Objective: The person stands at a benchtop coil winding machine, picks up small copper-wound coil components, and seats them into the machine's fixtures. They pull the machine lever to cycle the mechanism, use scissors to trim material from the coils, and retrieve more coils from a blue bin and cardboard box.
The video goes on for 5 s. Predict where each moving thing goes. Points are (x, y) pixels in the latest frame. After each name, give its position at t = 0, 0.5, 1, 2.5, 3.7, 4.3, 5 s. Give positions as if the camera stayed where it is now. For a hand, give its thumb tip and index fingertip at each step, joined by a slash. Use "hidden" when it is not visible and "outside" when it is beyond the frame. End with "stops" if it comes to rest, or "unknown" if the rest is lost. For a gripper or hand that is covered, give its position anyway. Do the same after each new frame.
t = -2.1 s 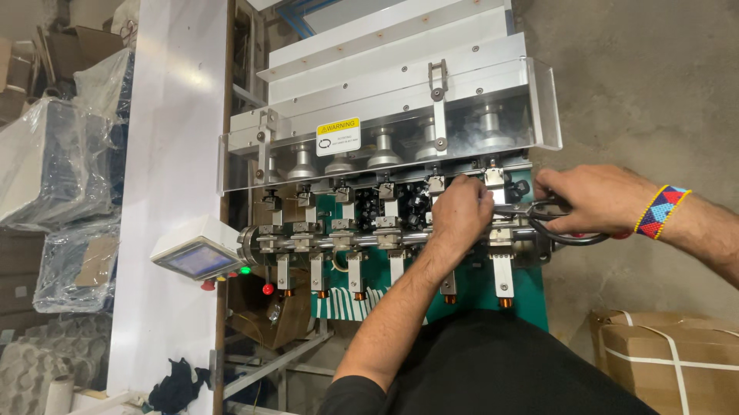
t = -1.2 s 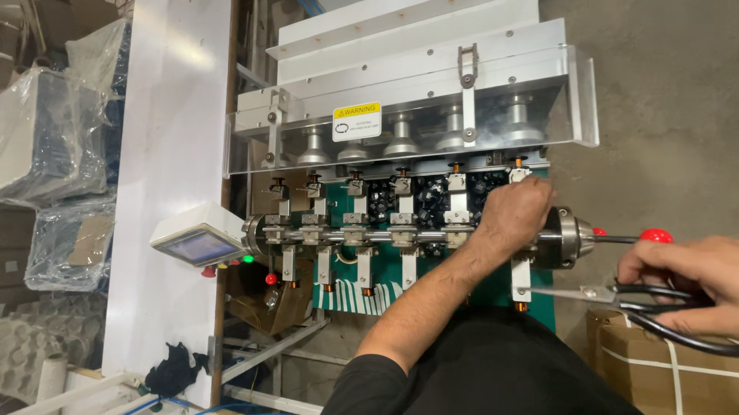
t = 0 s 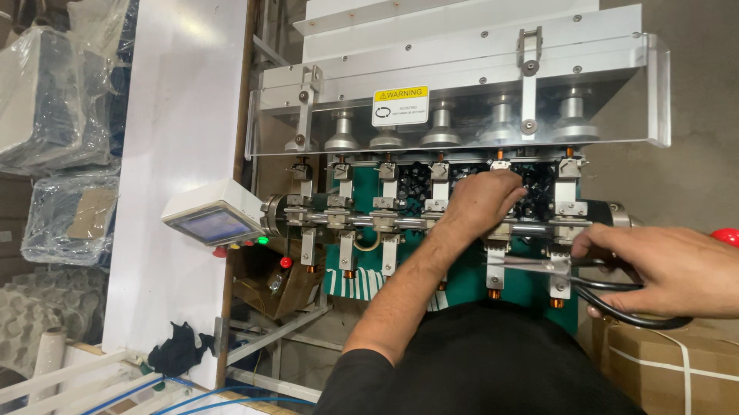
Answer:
black-handled scissors: (577, 278) (464, 223) (514, 273) (416, 225) (366, 224) (349, 235) hidden
left hand: (526, 191)/(515, 191) (433, 184)/(428, 186) (470, 190)/(466, 187) (350, 176)/(348, 178) (319, 183)/(321, 184) (298, 176)/(295, 177) (326, 183)/(323, 183)
right hand: (594, 299)/(584, 253) (473, 238)/(476, 205) (534, 294)/(529, 262) (420, 252)/(432, 210) (368, 249)/(379, 206) (355, 252)/(360, 224) (519, 276)/(533, 268)

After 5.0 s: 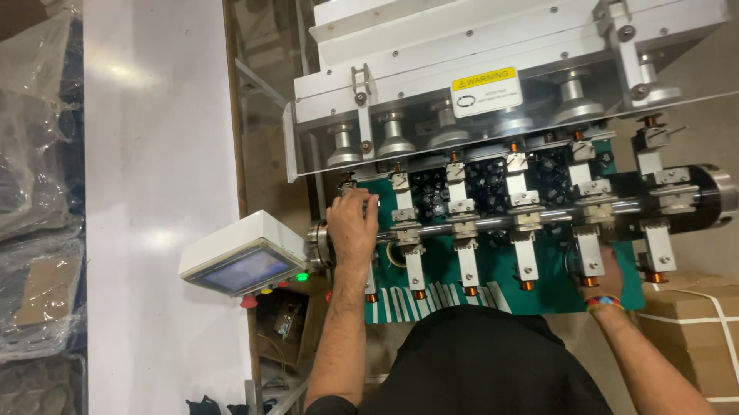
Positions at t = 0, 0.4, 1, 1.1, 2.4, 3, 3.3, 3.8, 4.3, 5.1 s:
small copper-wound coil: (657, 277) (657, 277) (657, 277) (657, 277) (475, 347) (469, 334) (494, 346) (507, 319) (483, 350) (500, 355)
strip of white tape: (499, 296) (499, 296) (499, 296) (499, 296) (499, 296) (499, 296) (499, 296) (499, 296) (494, 300) (508, 355)
left hand: (375, 197)/(370, 198) (556, 263)/(550, 252) (598, 291)/(584, 290) (575, 293)/(564, 295) (477, 359)/(474, 329) (469, 326)/(473, 302) (491, 340)/(489, 316) (494, 316)/(489, 297) (479, 347)/(466, 326) (493, 347)/(498, 323)
right hand: (569, 263)/(579, 251) (565, 233)/(578, 216) (623, 312)/(620, 301) (636, 305)/(629, 292) (489, 319)/(494, 345) (496, 345)/(486, 352) (509, 320)/(510, 319) (512, 339)/(511, 348) (482, 278)/(480, 272) (507, 339)/(508, 318)

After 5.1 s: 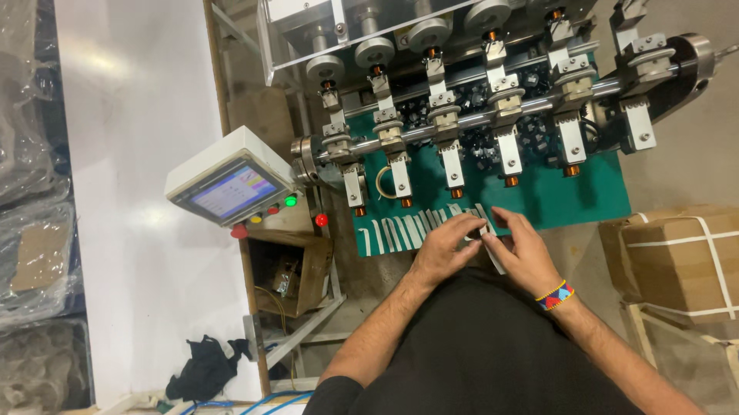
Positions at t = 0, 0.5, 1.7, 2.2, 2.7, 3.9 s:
small copper-wound coil: (482, 231) (470, 240) (527, 221) (521, 217) (484, 234) hidden
strip of white tape: (493, 252) (469, 244) (521, 220) (519, 215) (485, 231) hidden
left hand: (478, 243)/(481, 217) (455, 241)/(469, 234) (522, 236)/(513, 185) (524, 248)/(499, 207) (486, 246)/(494, 244) (535, 169)/(559, 146)
right hand: (492, 239)/(493, 221) (486, 240)/(485, 234) (523, 234)/(524, 212) (522, 217)/(522, 208) (488, 237)/(492, 225) (570, 191)/(590, 172)

